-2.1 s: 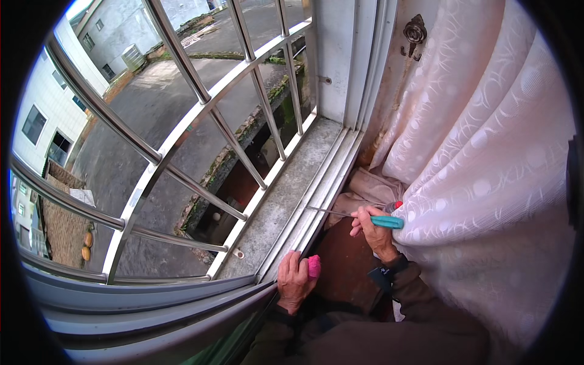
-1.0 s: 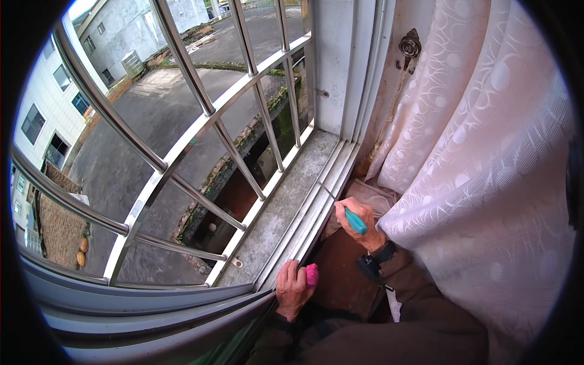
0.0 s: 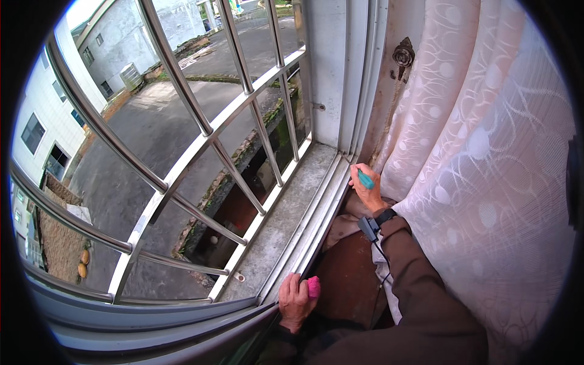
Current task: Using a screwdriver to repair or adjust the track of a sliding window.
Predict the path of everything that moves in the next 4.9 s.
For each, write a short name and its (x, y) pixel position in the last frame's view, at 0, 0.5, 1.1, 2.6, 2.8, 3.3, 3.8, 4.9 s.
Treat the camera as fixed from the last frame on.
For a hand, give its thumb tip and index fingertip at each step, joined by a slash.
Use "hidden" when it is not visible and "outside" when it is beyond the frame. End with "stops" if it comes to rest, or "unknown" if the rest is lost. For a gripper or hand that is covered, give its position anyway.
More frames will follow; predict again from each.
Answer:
teal-handled screwdriver: (363, 177) (366, 178) (363, 183) (356, 152) (360, 148) (356, 143) (362, 137) (359, 145)
right hand: (353, 168)/(351, 170) (356, 168)/(353, 171) (352, 171)/(349, 175) (349, 154)/(348, 152) (352, 150)/(351, 146) (350, 144)/(350, 143) (353, 141)/(353, 139) (349, 149)/(349, 146)

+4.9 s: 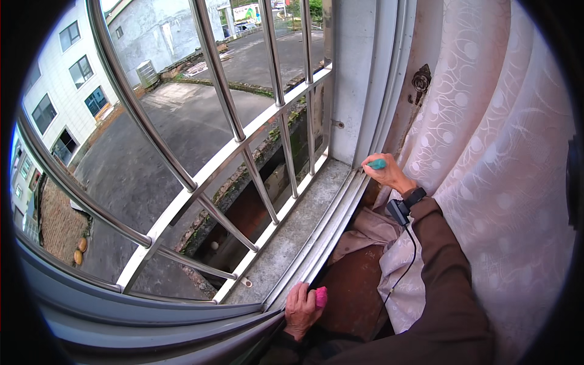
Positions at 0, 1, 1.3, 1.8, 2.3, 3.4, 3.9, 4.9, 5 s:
teal-handled screwdriver: (374, 164) (372, 160) (370, 156) (374, 155) (373, 142) (351, 145) (361, 153) (367, 182) (373, 169)
right hand: (365, 167)/(364, 164) (363, 163)/(362, 162) (359, 163)/(358, 167) (367, 157)/(374, 157) (361, 148)/(363, 148) (346, 154)/(352, 152) (353, 161)/(360, 160) (351, 184)/(351, 189) (359, 171)/(358, 175)

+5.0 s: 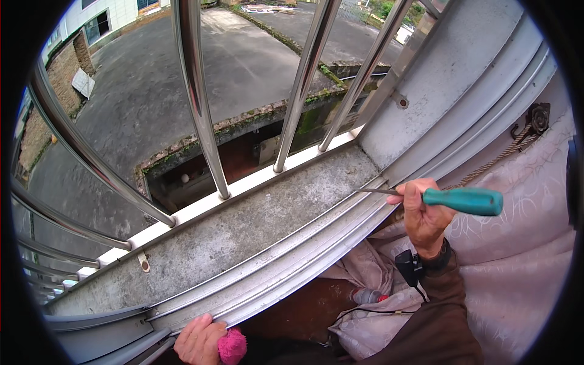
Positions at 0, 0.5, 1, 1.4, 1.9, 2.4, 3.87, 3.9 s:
teal-handled screwdriver: (433, 196) (411, 237) (467, 190) (452, 186) (463, 197) (459, 218) (457, 208) (456, 204)
right hand: (410, 186)/(402, 192) (383, 226)/(377, 227) (447, 182)/(441, 189) (433, 183)/(431, 189) (445, 188)/(437, 194) (438, 212)/(429, 215) (439, 199)/(433, 204) (439, 195)/(433, 201)

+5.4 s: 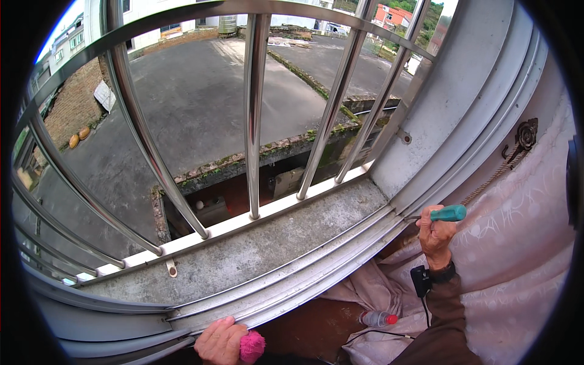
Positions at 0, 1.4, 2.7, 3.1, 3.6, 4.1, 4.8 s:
teal-handled screwdriver: (436, 215) (446, 208) (444, 222) (431, 265) (451, 213) (424, 230) (409, 252)
right hand: (423, 210)/(424, 216) (419, 211)/(422, 222) (413, 219)/(411, 224) (385, 254)/(381, 257) (431, 211)/(418, 222) (412, 226)/(396, 239) (392, 247)/(378, 258)

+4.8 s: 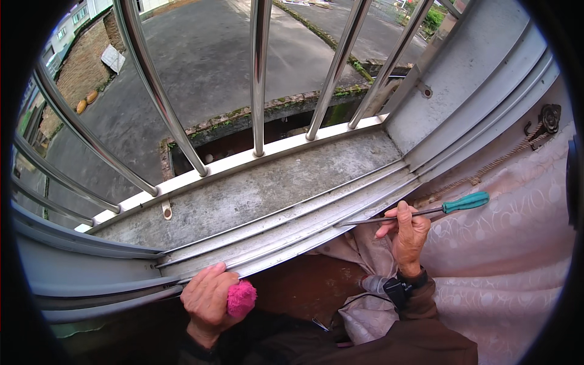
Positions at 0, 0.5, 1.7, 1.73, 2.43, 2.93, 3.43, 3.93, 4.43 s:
teal-handled screwdriver: (421, 213) (407, 217) (397, 252) (398, 256) (404, 267) (405, 266) (404, 265) (378, 283) (379, 282)
pink balled-up cloth: (241, 297) (240, 297) (239, 297) (239, 297) (239, 297) (239, 297) (244, 298) (229, 308) (230, 303)
left hand: (248, 288)/(234, 280) (249, 289)/(234, 279) (245, 285)/(231, 279) (245, 286)/(232, 279) (245, 285)/(233, 279) (246, 285)/(234, 280) (244, 288)/(235, 282) (227, 300)/(221, 295) (229, 295)/(220, 293)
right hand: (403, 204)/(386, 215) (388, 208)/(371, 222) (356, 251)/(346, 248) (356, 254)/(346, 250) (363, 262)/(357, 258) (362, 259)/(355, 258) (358, 256)/(353, 255) (329, 270)/(322, 269) (330, 266)/(323, 267)

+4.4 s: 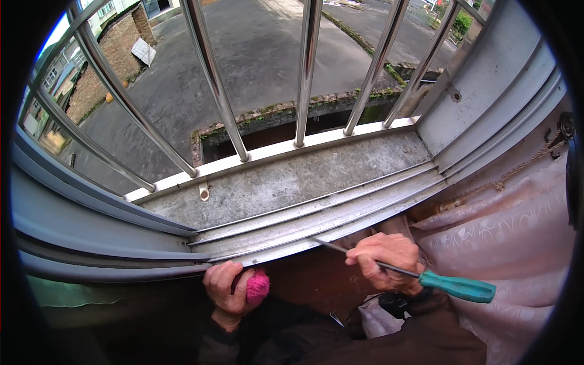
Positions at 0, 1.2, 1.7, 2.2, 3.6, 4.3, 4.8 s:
teal-handled screwdriver: (406, 273) (431, 264) (435, 259) (442, 224) (431, 219) (419, 224) (437, 229)
right hand: (362, 253)/(356, 254) (390, 246)/(385, 246) (394, 242)/(389, 240) (410, 221)/(405, 223) (405, 213)/(393, 221) (389, 223)/(379, 229) (400, 224)/(395, 226)

